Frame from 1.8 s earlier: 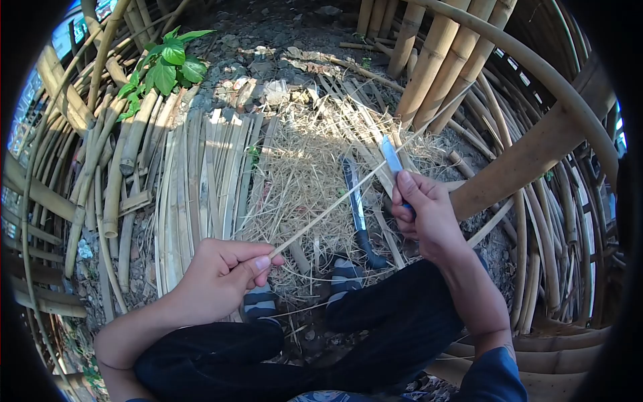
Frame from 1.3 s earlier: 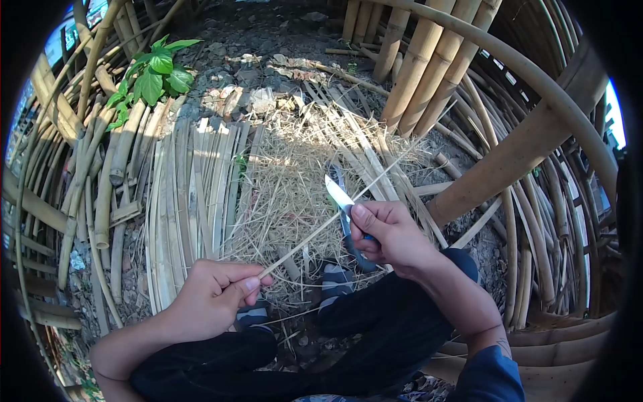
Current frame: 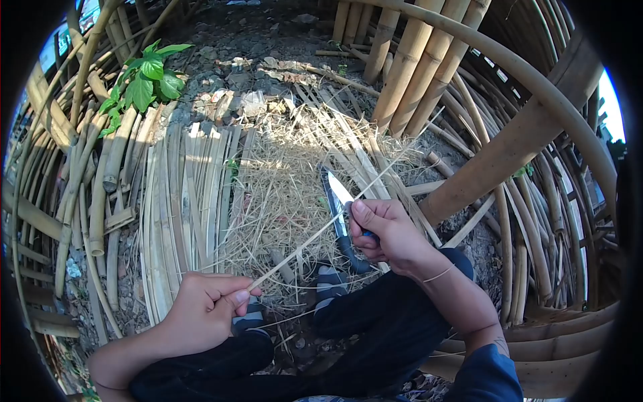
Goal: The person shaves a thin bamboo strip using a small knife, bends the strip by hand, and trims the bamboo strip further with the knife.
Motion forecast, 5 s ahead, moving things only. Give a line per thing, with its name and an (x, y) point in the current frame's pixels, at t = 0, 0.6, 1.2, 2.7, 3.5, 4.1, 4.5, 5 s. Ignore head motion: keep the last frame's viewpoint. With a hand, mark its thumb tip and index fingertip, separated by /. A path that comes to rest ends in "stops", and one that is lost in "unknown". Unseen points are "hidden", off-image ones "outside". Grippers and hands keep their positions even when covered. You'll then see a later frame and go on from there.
thin bamboo strip: (330, 223) (340, 190) (367, 195) (370, 196) (356, 198) (356, 197) (353, 191) (345, 193)
small knife with blue handle: (351, 207) (385, 181) (282, 265) (285, 270) (310, 243) (329, 228) (349, 207) (372, 185)
left hand: (244, 293)/(261, 292) (239, 283)/(252, 279) (262, 278)/(267, 269) (268, 284)/(266, 276) (252, 288)/(248, 278) (244, 289)/(240, 280) (235, 290)/(234, 280) (234, 290)/(229, 281)
right hand: (355, 201)/(357, 232) (388, 173)/(387, 202) (283, 262)/(290, 289) (287, 264)/(299, 291) (317, 232)/(323, 267) (331, 222)/(335, 255) (356, 198)/(359, 231) (377, 179)/(379, 213)

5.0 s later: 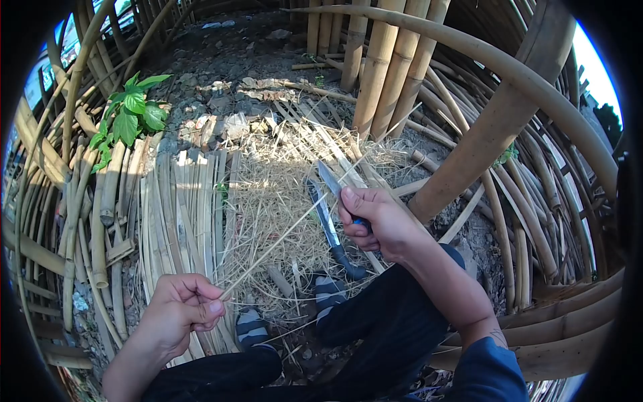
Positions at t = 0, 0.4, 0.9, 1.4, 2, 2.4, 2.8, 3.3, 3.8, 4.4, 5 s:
thin bamboo strip: (314, 205) (320, 197) (321, 198) (328, 188) (327, 194) (337, 196) (320, 192) (349, 203) (320, 194) (316, 195) (330, 197)
small knife with blue handle: (341, 194) (342, 192) (369, 172) (398, 157) (361, 189) (296, 246) (318, 222) (279, 274) (320, 213) (294, 240) (295, 249)
left hand: (222, 304)/(218, 297) (223, 303)/(218, 299) (221, 304)/(218, 301) (218, 296)/(215, 293) (254, 267)/(261, 269) (256, 272)/(261, 273) (236, 271)/(240, 270) (258, 278)/(264, 279) (246, 275)/(255, 282) (245, 274)/(248, 275) (254, 278)/(258, 278)
right hand: (345, 188)/(350, 220) (347, 184)/(354, 216) (370, 168)/(373, 196) (407, 142)/(391, 162) (368, 170)/(345, 188) (295, 246)/(302, 272) (319, 220)/(327, 250) (280, 273)/(298, 299) (322, 212)/(329, 243) (298, 232)/(310, 264) (295, 244)/(309, 273)

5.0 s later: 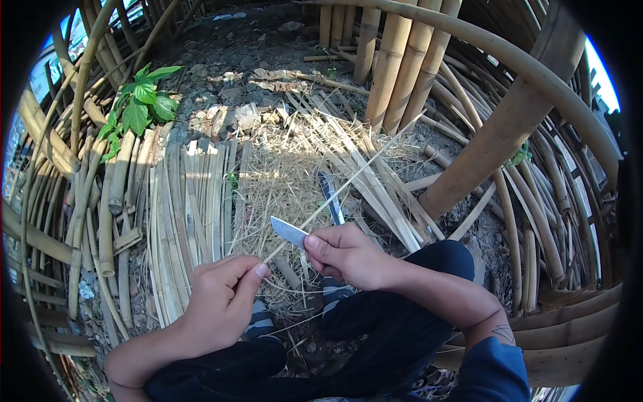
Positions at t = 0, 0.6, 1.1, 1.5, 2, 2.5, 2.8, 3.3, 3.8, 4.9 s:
thin bamboo strip: (342, 188) (349, 189) (341, 174) (329, 180) (330, 185) (332, 189) (326, 188) (270, 227) (212, 178) (160, 86)
small knife with blue handle: (304, 240) (299, 256) (301, 248) (323, 218) (367, 172) (349, 189) (394, 156) (443, 142) (420, 148) (437, 145)
left hand: (261, 269)/(265, 269) (260, 267)/(258, 293) (259, 259)/(259, 287) (252, 262)/(252, 289) (247, 270)/(247, 295) (250, 276)/(248, 303) (243, 273)/(241, 300) (222, 253)/(219, 256) (160, 207)/(157, 205) (71, 192)/(69, 193)
right hand: (305, 235)/(318, 266) (298, 255)/(315, 282) (304, 243)/(322, 271) (320, 209)/(334, 243) (367, 164)/(375, 195) (352, 182)/(362, 217) (395, 147)/(389, 167) (435, 124)/(426, 142) (403, 157)/(403, 161) (426, 125)/(425, 156)

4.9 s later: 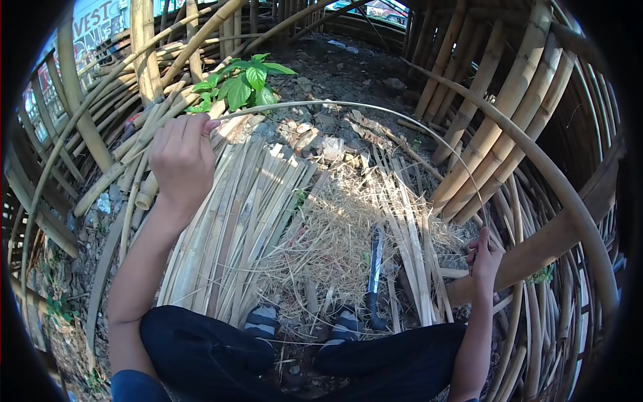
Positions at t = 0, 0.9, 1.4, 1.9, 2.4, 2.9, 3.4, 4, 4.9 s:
thin bamboo strip: (342, 104) (363, 53) (310, 146) (280, 181) (328, 112) (361, 103) (358, 103) (332, 140) (319, 168)
small knife with blue handle: (488, 243) (444, 252) (499, 248) (370, 214) (423, 171) (444, 179) (441, 179) (436, 180) (430, 180)
left hand: (212, 122)/(208, 121) (185, 58)/(187, 56) (241, 142)/(245, 140) (288, 186)/(287, 181) (178, 146)/(161, 132) (236, 201)/(198, 172) (241, 212)/(206, 181) (181, 165)/(181, 159) (155, 160)/(160, 148)
right hand: (487, 226)/(476, 249) (430, 254)/(439, 247) (489, 234)/(513, 225) (375, 200)/(366, 186) (418, 159)/(419, 149) (432, 154)/(430, 148) (430, 154)/(428, 145) (434, 172)/(431, 158) (428, 173)/(425, 161)

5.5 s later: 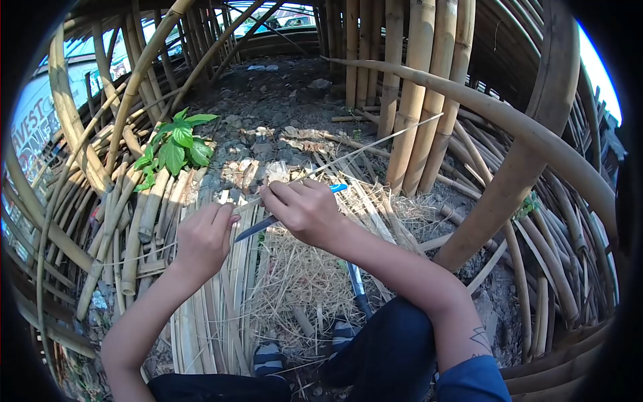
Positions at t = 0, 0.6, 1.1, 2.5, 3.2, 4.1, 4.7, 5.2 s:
thin bamboo strip: (273, 193) (260, 152) (232, 93) (220, 124) (214, 77) (213, 82) (208, 58) (225, 36)
small knife with blue handle: (273, 218) (410, 175) (378, 187) (413, 171) (401, 170) (398, 167) stops
left hand: (230, 221)/(231, 214) (125, 225)/(128, 214) (123, 202)/(123, 190) (86, 215)/(84, 215) (103, 206)/(105, 218) (98, 214)/(101, 228) (103, 210)/(105, 213) (128, 219)/(129, 214)
right hand: (277, 203)/(274, 192) (394, 153)/(392, 143) (356, 171)/(360, 173) (405, 170)/(411, 174) (390, 168)/(392, 176) (388, 167)/(390, 178) (384, 166)/(386, 175) (387, 160)/(384, 173)

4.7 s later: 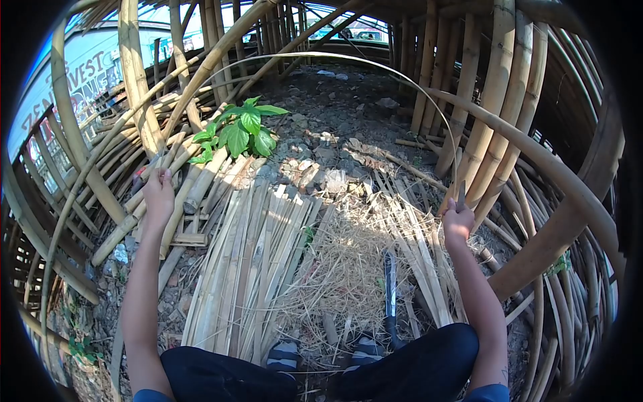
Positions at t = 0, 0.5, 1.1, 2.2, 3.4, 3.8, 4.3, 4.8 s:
thin bamboo strip: (316, 54) (339, 38) (331, 10) (322, 59) (307, 35) (307, 18) (306, 20) (307, 51)
small knife with blue handle: (460, 201) (464, 199) (461, 202) (498, 204) (473, 201) (461, 208) (460, 207) (479, 206)
left hand: (164, 170)/(165, 173) (192, 187)/(193, 182) (196, 196)/(184, 173) (138, 180)/(139, 172) (165, 194)/(154, 182) (175, 194)/(160, 180) (175, 196)/(162, 183) (138, 199)/(127, 192)
right hand: (451, 199)/(450, 207) (456, 194)/(450, 206) (446, 195)/(452, 189) (489, 193)/(490, 193) (459, 194)/(466, 186) (446, 196)/(451, 186) (445, 194)/(450, 182) (470, 193)/(471, 191)

